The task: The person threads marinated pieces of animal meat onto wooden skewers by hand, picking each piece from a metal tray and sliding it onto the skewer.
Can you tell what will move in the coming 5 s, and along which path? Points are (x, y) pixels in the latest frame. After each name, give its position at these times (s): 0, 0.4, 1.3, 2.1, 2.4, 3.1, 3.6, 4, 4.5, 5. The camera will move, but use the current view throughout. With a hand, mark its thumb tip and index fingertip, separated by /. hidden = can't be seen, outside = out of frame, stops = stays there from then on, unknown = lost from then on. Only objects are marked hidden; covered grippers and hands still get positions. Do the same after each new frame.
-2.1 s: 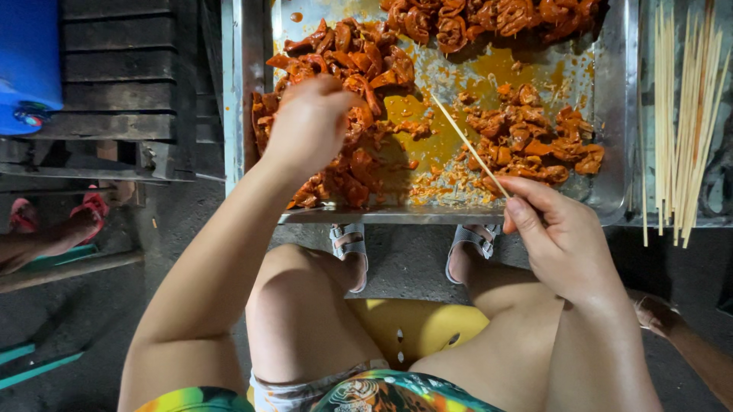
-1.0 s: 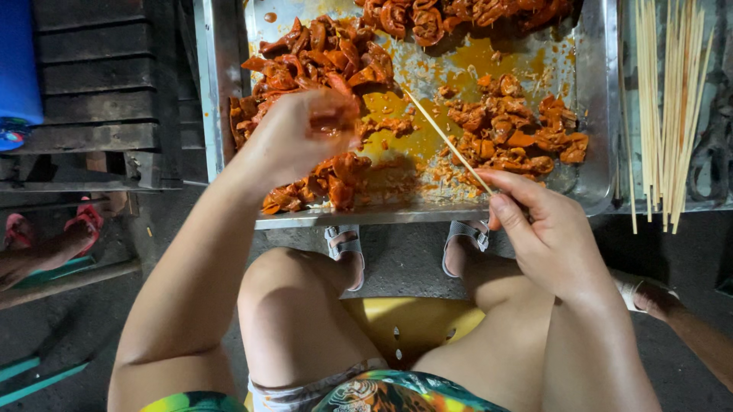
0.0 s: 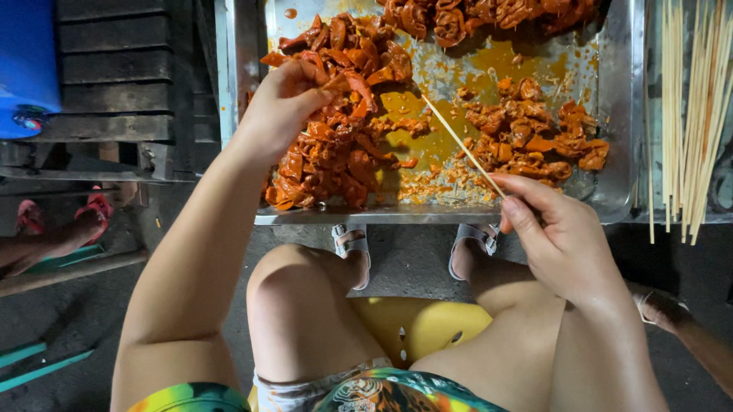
wooden skewer: (465, 149) (465, 146) (464, 146) (464, 150) (466, 149) (465, 151) (460, 154) (453, 155) (450, 159) (463, 165)
thin marinated meat strip: hidden hidden hidden hidden hidden hidden hidden (327, 113) (395, 112) (412, 121)
left hand: (328, 89)/(327, 81) (296, 66)/(305, 60) (301, 87)/(331, 67) (300, 87)/(310, 78) (267, 107)/(270, 104) (291, 96)/(293, 77) (272, 121)/(265, 109) (327, 128)/(332, 94) (399, 126)/(402, 106) (408, 129)/(411, 103)

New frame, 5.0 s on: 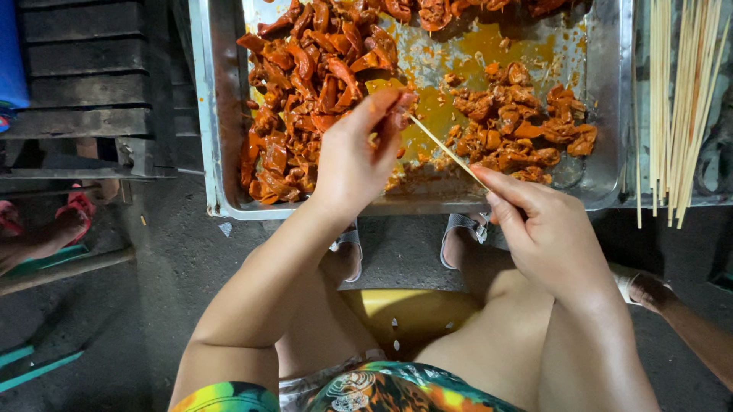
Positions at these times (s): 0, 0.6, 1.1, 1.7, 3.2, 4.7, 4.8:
wooden skewer: (454, 156) (582, 109) (559, 122) (486, 154) (500, 141) (482, 149) (482, 149)
thin marinated meat strip: (401, 111) (564, 81) (531, 100) (457, 142) (471, 125) (458, 130) (459, 131)
crumpled marinated meat piece: hidden (478, 104) (449, 87) (438, 96) (467, 104) (452, 110) (454, 112)
left hand: (397, 120)/(399, 92) (480, 118)/(478, 85) (463, 84)/(465, 70) (427, 94)/(435, 80) (425, 111)/(423, 78) (415, 100)/(413, 87) (423, 112)/(414, 93)
right hand: (492, 197)/(480, 166) (605, 176)/(610, 143) (592, 186)/(591, 152) (536, 201)/(524, 172) (535, 195)/(527, 165) (519, 199)/(512, 172) (519, 200)/(512, 172)

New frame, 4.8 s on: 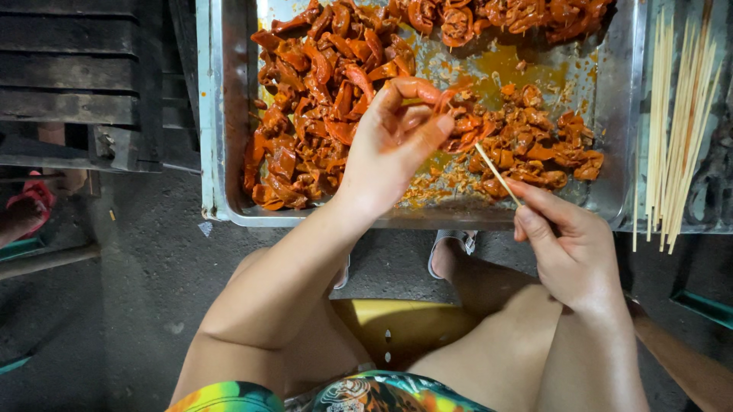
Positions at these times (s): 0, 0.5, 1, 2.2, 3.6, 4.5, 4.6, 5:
wooden skewer: (487, 160) (490, 159) (474, 167) (467, 156) (490, 147) (461, 163) (450, 168) (452, 168)
thin marinated meat strip: (466, 141) (466, 136) (457, 155) (499, 187) (510, 185) (485, 193) (472, 196) (469, 194)
crumpled marinated meat piece: (463, 122) (467, 116) (446, 141) hidden (505, 173) (479, 184) (466, 188) (464, 186)
marinated meat strip: (449, 98) (421, 96) (435, 124) hidden (500, 163) (473, 176) (461, 181) (460, 179)
long thin marinated meat strip: hidden hidden hidden hidden hidden (355, 104) (383, 111) (411, 125)
left hand: (439, 120)/(432, 100) (414, 108)/(410, 88) (424, 122)/(442, 108) (467, 193)/(511, 139) (258, 142)/(263, 140) (366, 115)/(368, 105) (386, 121)/(386, 104) (412, 141)/(415, 116)
right hand: (520, 212)/(514, 185) (524, 211)/(520, 184) (523, 219)/(514, 189) (512, 209)/(509, 207) (519, 197)/(522, 197) (501, 210)/(501, 201) (495, 211)/(497, 203) (490, 209)/(492, 203)

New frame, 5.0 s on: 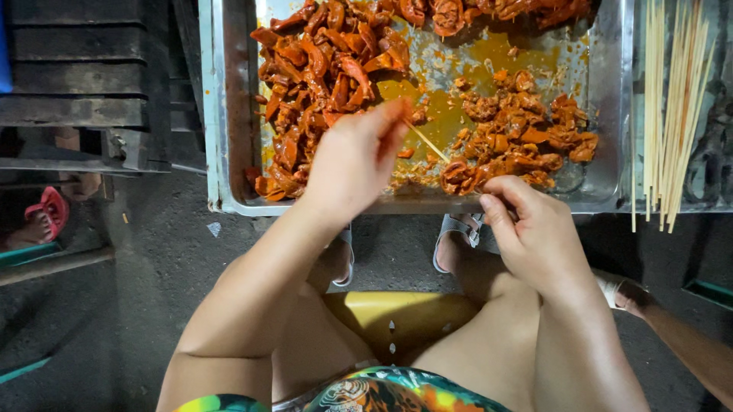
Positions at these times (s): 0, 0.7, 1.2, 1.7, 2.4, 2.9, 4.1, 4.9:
wooden skewer: (446, 159) (596, 94) (526, 130) (480, 151) (480, 149) (483, 152) (583, 110) (588, 107)
thin marinated meat strip: (464, 184) (604, 153) (547, 171) (509, 188) (508, 186) (506, 185) (598, 161) (602, 160)
crumpled marinated meat piece: (458, 176) (601, 139) (542, 161) (503, 177) (504, 175) (502, 175) (592, 150) (597, 148)
marinated meat strip: (454, 169) (599, 127) (538, 149) (498, 166) (498, 166) (498, 165) (590, 136) (595, 135)
long thin marinated meat strip: (401, 117) (570, 77) (497, 115) (453, 143) (452, 141) (454, 137) (564, 102) (569, 102)
crumpled marinated meat chunk: hidden (506, 126) (445, 89) (430, 97) (435, 96) (447, 100) (576, 85) (583, 83)
left hand: (403, 132)/(405, 107) (491, 149)/(504, 140) (438, 92)/(444, 69) (417, 90)/(419, 71) (413, 91)/(410, 75) (436, 111)/(451, 83) (492, 167)/(505, 148) (503, 173)/(511, 144)
right hand: (485, 199)/(487, 192) (616, 177)/(617, 171) (567, 194)/(566, 185) (531, 206)/(527, 200) (529, 203)/(525, 195) (523, 202)/(520, 194) (606, 184)/(609, 177) (608, 183)/(608, 175)

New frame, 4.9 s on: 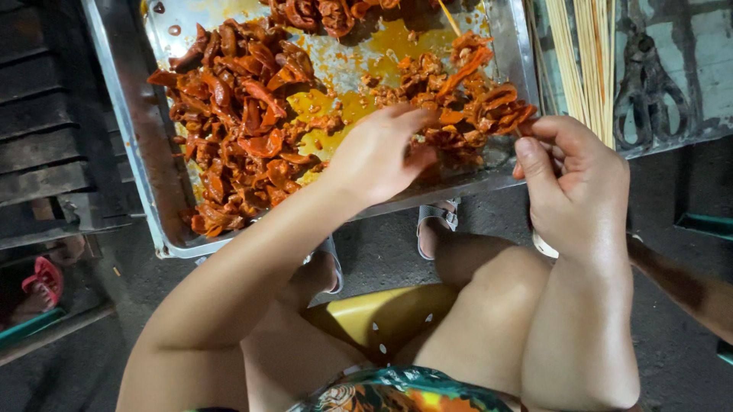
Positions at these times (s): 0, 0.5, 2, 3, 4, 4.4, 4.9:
wooden skewer: (482, 71) (486, 65) (415, 134) (415, 134) (427, 120) (417, 129) (402, 128)
thin marinated meat strip: (511, 119) (516, 116) (450, 165) (448, 166) (457, 156) (449, 161) (439, 166)
crumpled marinated meat piece: (503, 109) (508, 105) (442, 157) (440, 157) (449, 147) (442, 152) (432, 156)
marinated meat strip: (497, 96) (503, 91) (435, 149) (433, 149) (441, 138) (434, 144) (424, 149)
long thin marinated meat strip: (463, 71) (457, 63) (399, 136) (399, 135) (417, 114) (406, 123) (392, 125)
crumpled marinated meat chunk: (470, 49) (473, 39) (397, 123) (396, 121) (408, 103) (399, 112) (387, 114)
small marinated meat piece: hidden (418, 96) (340, 89) (354, 97) (399, 93) (390, 102) (376, 104)
flat marinated meat slice: hidden hidden hidden hidden (347, 84) (333, 84) (318, 95)
left hand: (428, 154)/(429, 124) (418, 110)/(425, 93) (315, 94)/(320, 84) (341, 117)/(337, 93) (349, 111)/(336, 77) (344, 105)/(332, 92) (330, 102)/(311, 96)
right hand: (521, 141)/(521, 133) (528, 140)/(530, 131) (471, 179)/(469, 171) (469, 178)/(469, 167) (476, 174)/(474, 160) (466, 177)/(466, 169) (456, 176)/(456, 167)

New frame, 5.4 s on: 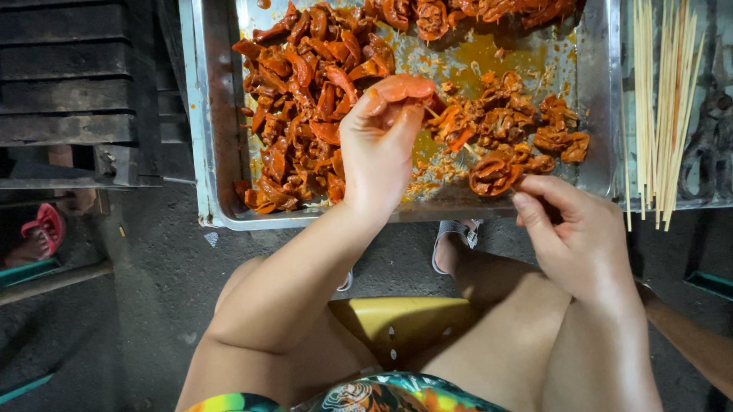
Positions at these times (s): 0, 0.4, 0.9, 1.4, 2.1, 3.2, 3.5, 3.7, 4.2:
wooden skewer: (470, 150) (467, 148) (467, 151) (474, 161) (467, 148) (507, 119) (493, 126) (499, 125) (499, 125)
thin marinated meat strip: (498, 184) (497, 184) (494, 187) (495, 189) (494, 180) (527, 156) (515, 160) (519, 157) (520, 156)
crumpled marinated meat piece: (493, 175) (491, 174) (488, 179) (490, 181) (488, 172) (522, 148) (509, 151) stops
marinated meat strip: (487, 167) (485, 165) (482, 170) (484, 174) (483, 164) (517, 139) (504, 143) (510, 141) (510, 141)
long thin marinated meat strip: (460, 138) (457, 136) (458, 138) (458, 143) (482, 150) (515, 130) (502, 135) (507, 133) (508, 132)
crumpled marinated meat chunk: (455, 127) (451, 126) (451, 129) (458, 134) (467, 141) (505, 121) (490, 126) (496, 125) (497, 124)
small marinated meat piece: (448, 118) (443, 116) (443, 122) (449, 127) (458, 135) (499, 111) (483, 118) (491, 115) (491, 115)
flat marinated meat slice: (428, 103) (420, 102) (427, 110) (438, 118) (451, 127) (493, 102) (477, 109) (484, 106) (485, 106)
left hand: (419, 103)/(423, 89) (410, 107)/(414, 91) (415, 112)/(421, 104) (425, 149)/(456, 114) (471, 150)/(476, 121) (293, 121)/(295, 108) (298, 119)/(294, 98) (279, 129)/(272, 118) (282, 132)/(282, 124)
right hand: (520, 197)/(521, 184) (516, 198)/(517, 187) (515, 200)/(517, 188) (516, 201)/(519, 188) (511, 198)/(510, 184) (543, 185)/(543, 176) (534, 188)/(534, 174) stops

